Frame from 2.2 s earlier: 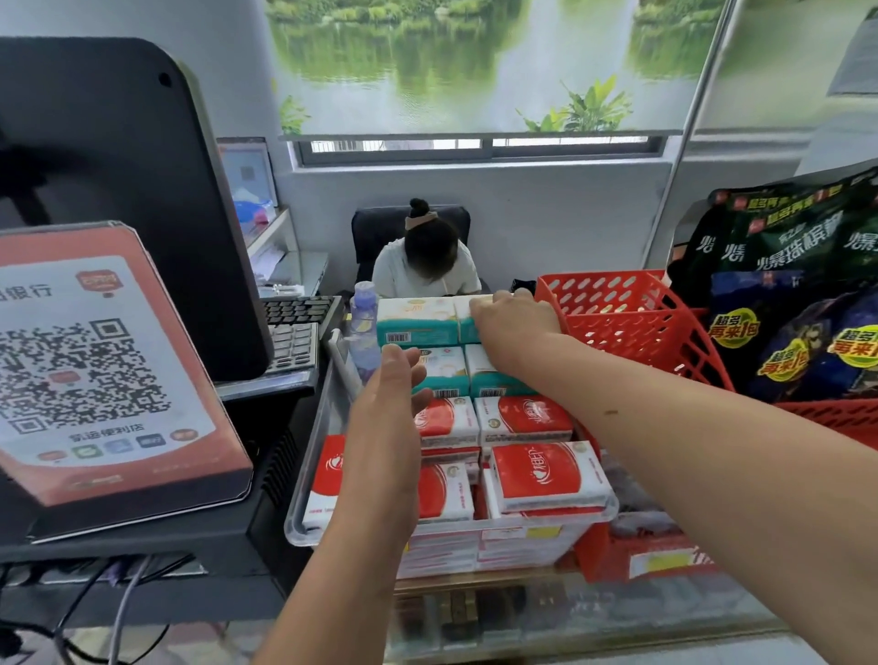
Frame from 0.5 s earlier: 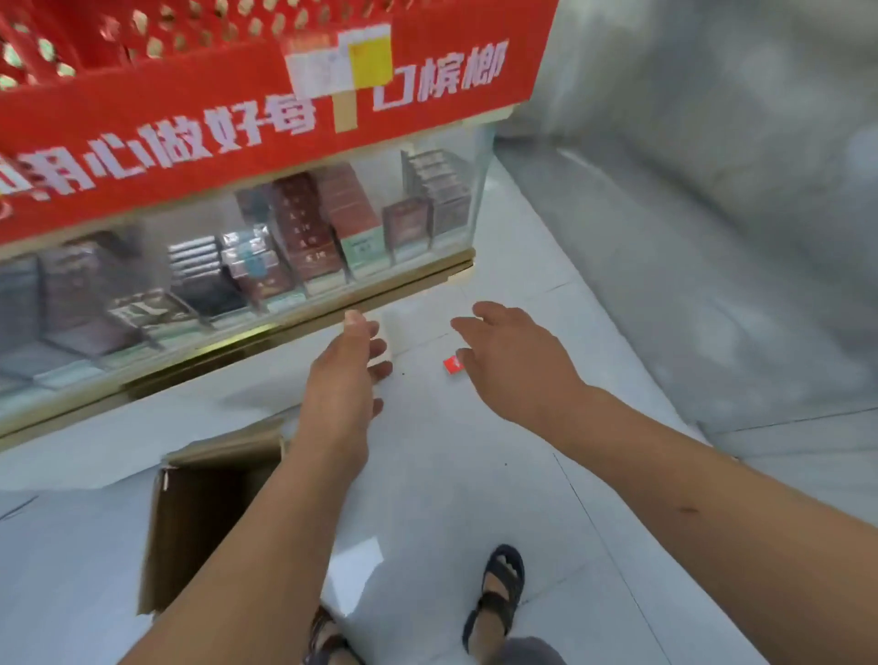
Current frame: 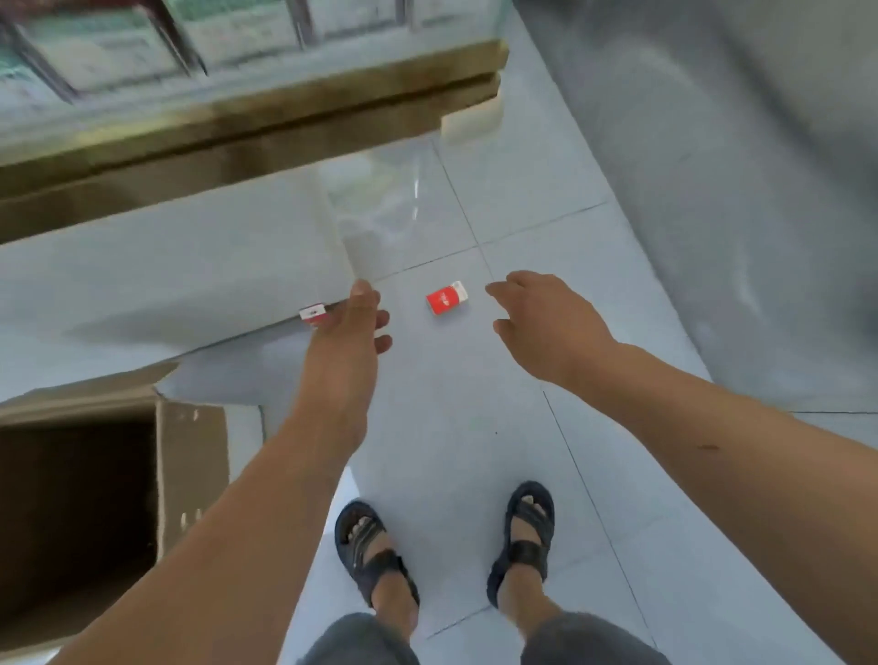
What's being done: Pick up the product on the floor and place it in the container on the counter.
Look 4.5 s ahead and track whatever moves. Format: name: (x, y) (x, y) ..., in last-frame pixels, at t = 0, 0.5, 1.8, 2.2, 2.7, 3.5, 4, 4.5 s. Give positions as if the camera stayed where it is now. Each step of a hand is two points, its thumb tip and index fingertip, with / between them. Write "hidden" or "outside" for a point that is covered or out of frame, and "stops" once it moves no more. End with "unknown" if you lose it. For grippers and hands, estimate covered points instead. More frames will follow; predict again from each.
red and white tissue pack: (447, 298) (447, 298) (378, 322) (378, 340) outside hidden hidden hidden
left hand: (357, 280)/(386, 295) (363, 328)/(374, 333) (294, 337)/(308, 338) (266, 358)/(286, 356) outside unknown
right hand: (500, 314)/(493, 287) (460, 316)/(444, 298) (391, 329)/(380, 316) (394, 349)/(378, 327) (66, 527)/outside unknown

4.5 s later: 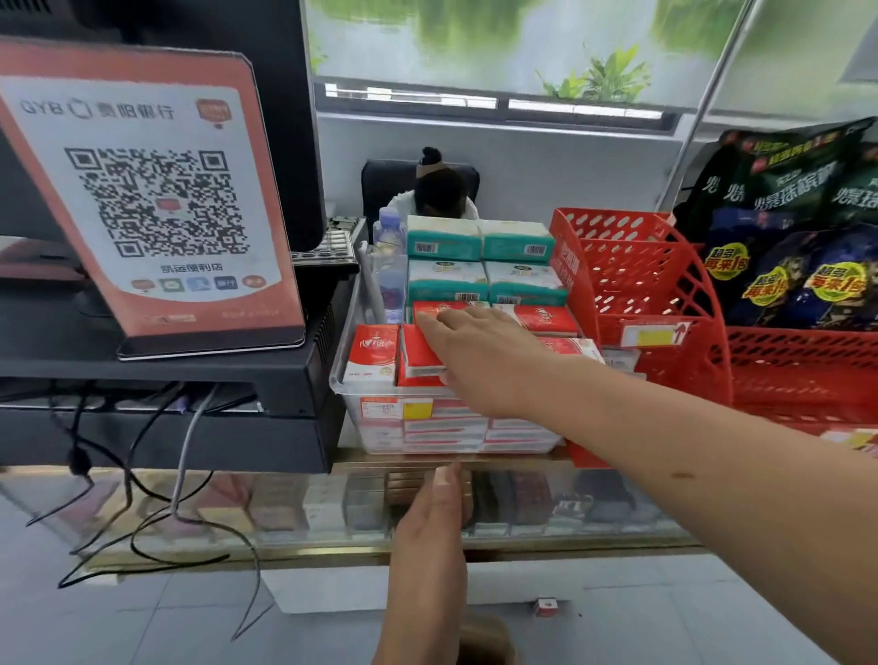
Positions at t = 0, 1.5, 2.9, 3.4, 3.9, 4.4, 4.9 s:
red and white tissue pack: (428, 350) (458, 353) stops
red and white tissue pack: (546, 606) (546, 606) (546, 606) (542, 610) (547, 621) (549, 643) (579, 643)
left hand: (436, 456)/(465, 456) (611, 576)/(612, 585) (547, 652)/(546, 651) (532, 631)/(530, 629) (537, 636)/(533, 633) (533, 634)/(532, 631) (559, 638)/(563, 633)
right hand: (452, 367)/(422, 309) (633, 620)/(616, 595) (561, 630)/(550, 613) (553, 625)/(544, 612) (561, 642)/(552, 619) (553, 637)/(545, 620) (585, 643)/(582, 632)

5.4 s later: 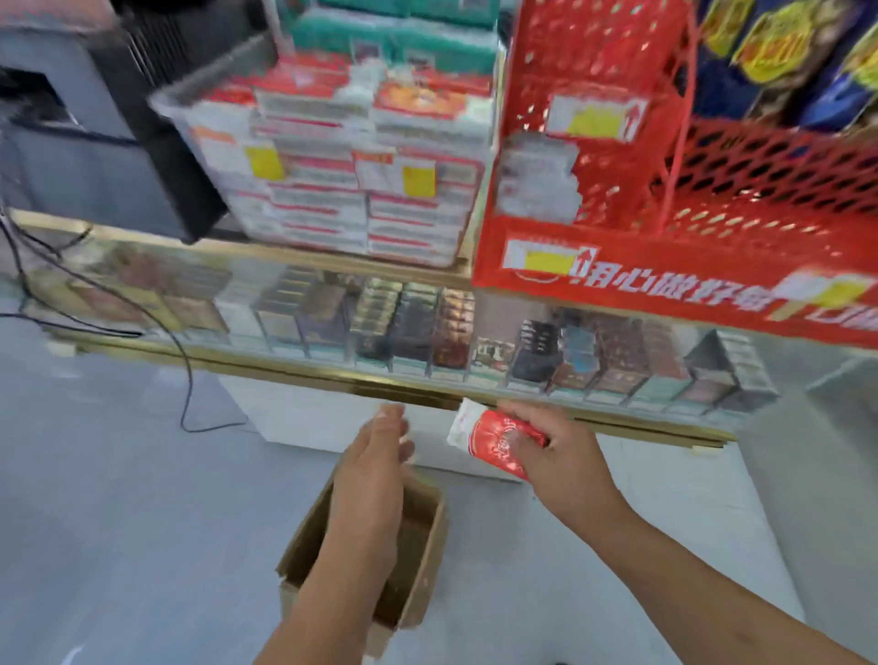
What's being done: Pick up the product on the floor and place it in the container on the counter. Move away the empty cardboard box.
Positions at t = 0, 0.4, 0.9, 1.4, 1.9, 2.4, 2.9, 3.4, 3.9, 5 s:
red and white tissue pack: (495, 437) (455, 266) (368, 64) (214, 2) (225, 70) (214, 69) (214, 69) (214, 69) hidden hidden
empty brown cardboard box: (384, 555) (384, 555) (384, 555) (384, 555) (384, 555) (384, 555) (384, 555) (384, 555) (384, 555) (291, 516)
left hand: (385, 404)/(407, 406) (322, 177)/(378, 204) outside/(254, 40) outside outside outside/(174, 17) (199, 120)/(247, 150) (293, 358)/(323, 375) (331, 471)/(340, 482) (258, 463)/(283, 466)
right hand: (516, 435)/(496, 404) (491, 264)/(461, 251) (356, 70)/outside outside (211, 18)/(224, 24) (195, 5)/(221, 33) (299, 176)/(297, 183) (407, 443)/(401, 435) (412, 538)/(426, 514) (399, 544)/(414, 491)

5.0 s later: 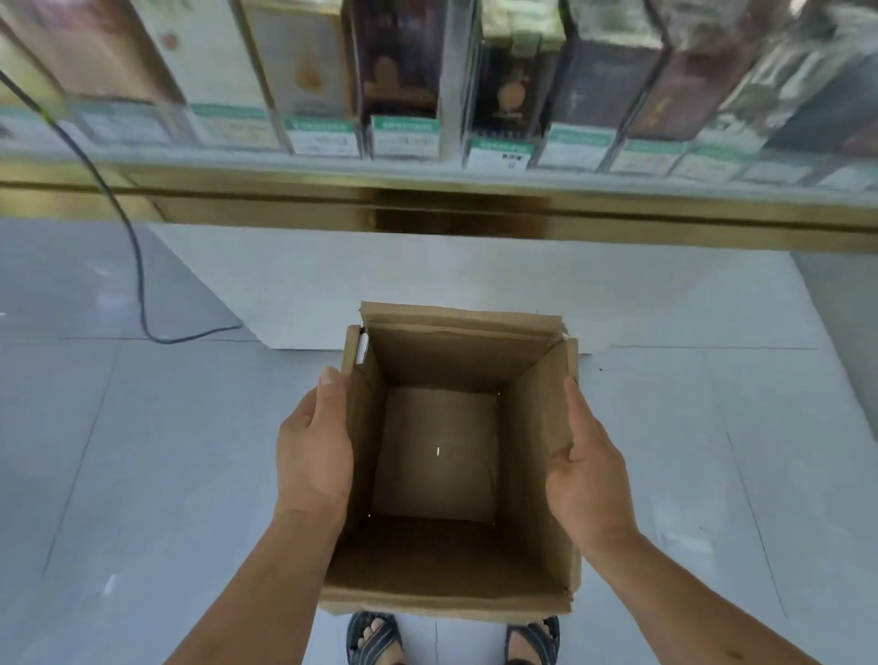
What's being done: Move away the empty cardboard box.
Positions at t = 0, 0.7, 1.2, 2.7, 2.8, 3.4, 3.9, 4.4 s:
right hand: (554, 454)/(569, 377) (750, 300)/(714, 20) unknown

